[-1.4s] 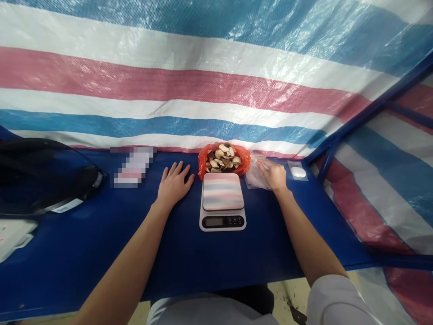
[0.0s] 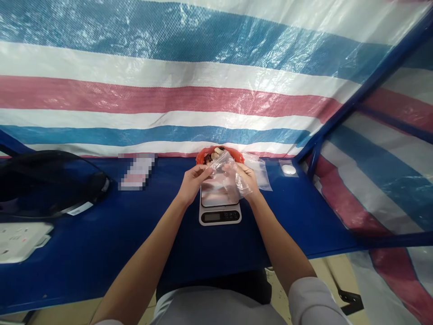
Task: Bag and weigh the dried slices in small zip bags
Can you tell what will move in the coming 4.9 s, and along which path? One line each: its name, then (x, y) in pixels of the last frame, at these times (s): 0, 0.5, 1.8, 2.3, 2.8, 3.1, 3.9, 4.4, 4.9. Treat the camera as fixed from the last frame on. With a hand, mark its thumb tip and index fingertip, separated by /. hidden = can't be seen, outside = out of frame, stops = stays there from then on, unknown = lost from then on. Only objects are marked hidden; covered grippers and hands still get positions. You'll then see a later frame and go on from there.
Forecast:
small clear zip bag: (227, 177) (209, 182) (202, 181) (203, 180) (206, 173) (207, 172) (203, 172) (202, 169) (194, 160)
left hand: (213, 170)/(211, 171) (201, 164)/(200, 166) (205, 160)/(203, 168) (204, 165)/(199, 174) (219, 178)/(205, 151) (216, 176)/(204, 151) (214, 176)/(209, 157) (213, 171)/(207, 156) (205, 155)/(198, 146)
right hand: (232, 164)/(228, 165) (215, 161)/(211, 156) (208, 163)/(209, 168) (211, 163)/(211, 167) (212, 162)/(210, 164) (212, 162)/(210, 164) (207, 168)/(208, 173) (210, 163)/(208, 162) (224, 155)/(221, 153)

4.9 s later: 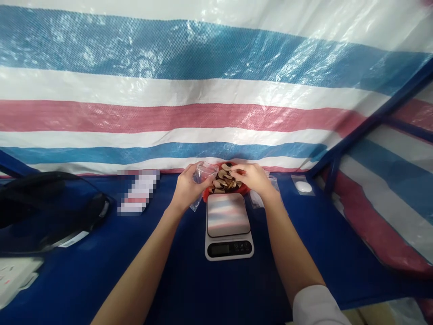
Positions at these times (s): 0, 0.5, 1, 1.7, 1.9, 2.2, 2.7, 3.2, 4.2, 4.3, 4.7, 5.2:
pale dried slices: hidden hidden hidden hidden (227, 170) (226, 169) (224, 167) (212, 181) hidden hidden hidden hidden
left hand: (214, 176)/(206, 165) (208, 177)/(203, 167) (209, 178)/(203, 169) (208, 178)/(203, 169) (208, 178)/(203, 169) (208, 178)/(203, 169) (211, 179)/(206, 169) (221, 189)/(219, 173) (210, 181)/(206, 169) (211, 181)/(207, 169) stops
right hand: (233, 173)/(230, 170) (227, 168)/(223, 167) (228, 170)/(222, 167) (226, 168)/(224, 169) (225, 168)/(225, 169) (225, 167)/(226, 168) (225, 167)/(224, 166) (215, 180)/(212, 182) (232, 170)/(228, 172) stops

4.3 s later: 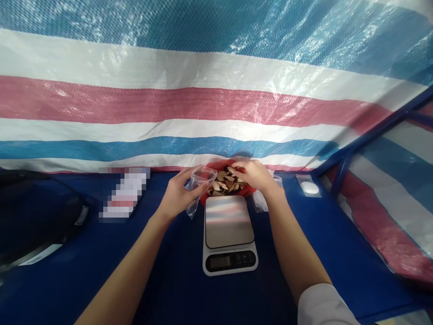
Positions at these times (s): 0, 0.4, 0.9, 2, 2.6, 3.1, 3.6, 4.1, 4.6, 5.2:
small clear zip bag: (199, 187) (200, 188) (200, 186) (200, 187) (201, 188) (207, 193) (204, 193) (204, 193) (197, 190) (198, 191)
pale dried slices: hidden hidden (231, 171) (237, 167) (235, 167) (219, 182) (214, 183) (206, 186) hidden hidden
left hand: (210, 183)/(205, 169) (211, 184)/(207, 169) (212, 184)/(208, 170) (211, 184)/(206, 169) (214, 186)/(210, 169) (221, 195)/(221, 178) (221, 194)/(220, 178) (219, 192)/(216, 171) (210, 187)/(206, 170) (212, 189)/(210, 172)
right hand: (232, 169)/(229, 170) (230, 169)/(229, 172) (230, 171)/(227, 169) (235, 167)/(234, 166) (236, 169)/(231, 162) (222, 183)/(211, 181) (215, 185)/(205, 185) (217, 183)/(207, 180) (236, 179)/(231, 180) (232, 178)/(229, 178)

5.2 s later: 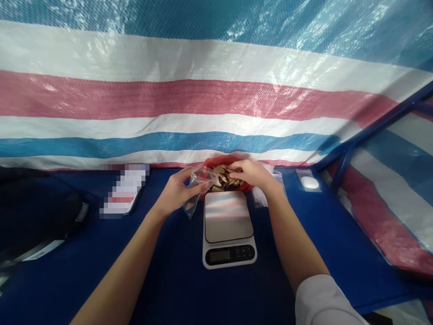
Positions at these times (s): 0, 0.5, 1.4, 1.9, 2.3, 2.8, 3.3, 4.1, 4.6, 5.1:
small clear zip bag: (197, 188) (196, 188) (198, 189) (198, 188) (198, 189) (203, 190) (204, 194) (209, 192) (212, 195) (225, 201)
brown-edged dried slices: hidden hidden (231, 174) (229, 173) (229, 170) (219, 171) (212, 175) hidden hidden hidden
left hand: (210, 185)/(208, 168) (211, 185)/(210, 170) (211, 185)/(210, 171) (212, 186)/(211, 172) (212, 186)/(211, 171) (219, 191)/(217, 170) (220, 190)/(218, 184) (223, 193)/(219, 166) (224, 201)/(224, 171) (229, 207)/(228, 182)
right hand: (231, 174)/(228, 174) (242, 173)/(237, 175) (237, 175)/(236, 179) (234, 173)/(232, 174) (234, 171)/(231, 174) (226, 172)/(222, 179) (218, 177)/(217, 187) (215, 185)/(212, 190) (229, 186)/(225, 183) (245, 196)/(243, 193)

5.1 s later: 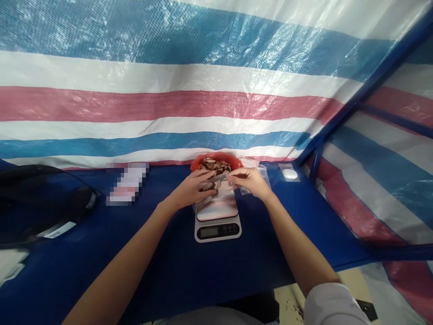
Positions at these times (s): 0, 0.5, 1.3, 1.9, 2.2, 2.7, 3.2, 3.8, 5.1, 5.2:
left hand: (216, 191)/(216, 172) (211, 201)/(211, 185) (189, 204)/(189, 190) (190, 206)/(190, 190) (190, 205)/(190, 190) (193, 198)/(193, 185) (209, 201)/(211, 187) (211, 194)/(213, 185) (208, 175)/(207, 178) (210, 174)/(209, 178)
right hand: (227, 179)/(227, 179) (237, 186)/(237, 186) (247, 201)/(242, 191) (246, 202)/(241, 190) unknown

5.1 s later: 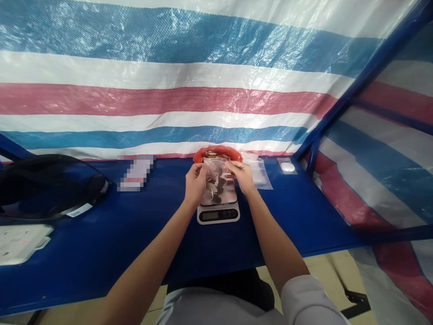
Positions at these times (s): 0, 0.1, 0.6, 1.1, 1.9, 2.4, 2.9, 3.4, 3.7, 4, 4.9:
left hand: (209, 164)/(208, 167) (211, 162)/(210, 167) (212, 164)/(211, 166) (207, 165)/(206, 167) (207, 167)/(207, 169) (210, 169)/(210, 170) (211, 170)/(210, 172) (212, 170)/(211, 173) (211, 169)/(210, 171) (212, 171)/(211, 173) (215, 172)/(213, 174)
right hand: (225, 162)/(223, 162) (225, 163)/(223, 162) (227, 163)/(225, 164) (228, 164)/(226, 166) (227, 165)/(226, 169) (226, 165)/(225, 171) (225, 166)/(225, 170) (223, 168)/(223, 171) (224, 167)/(223, 170) (221, 170)/(220, 171) (222, 170)/(221, 173)

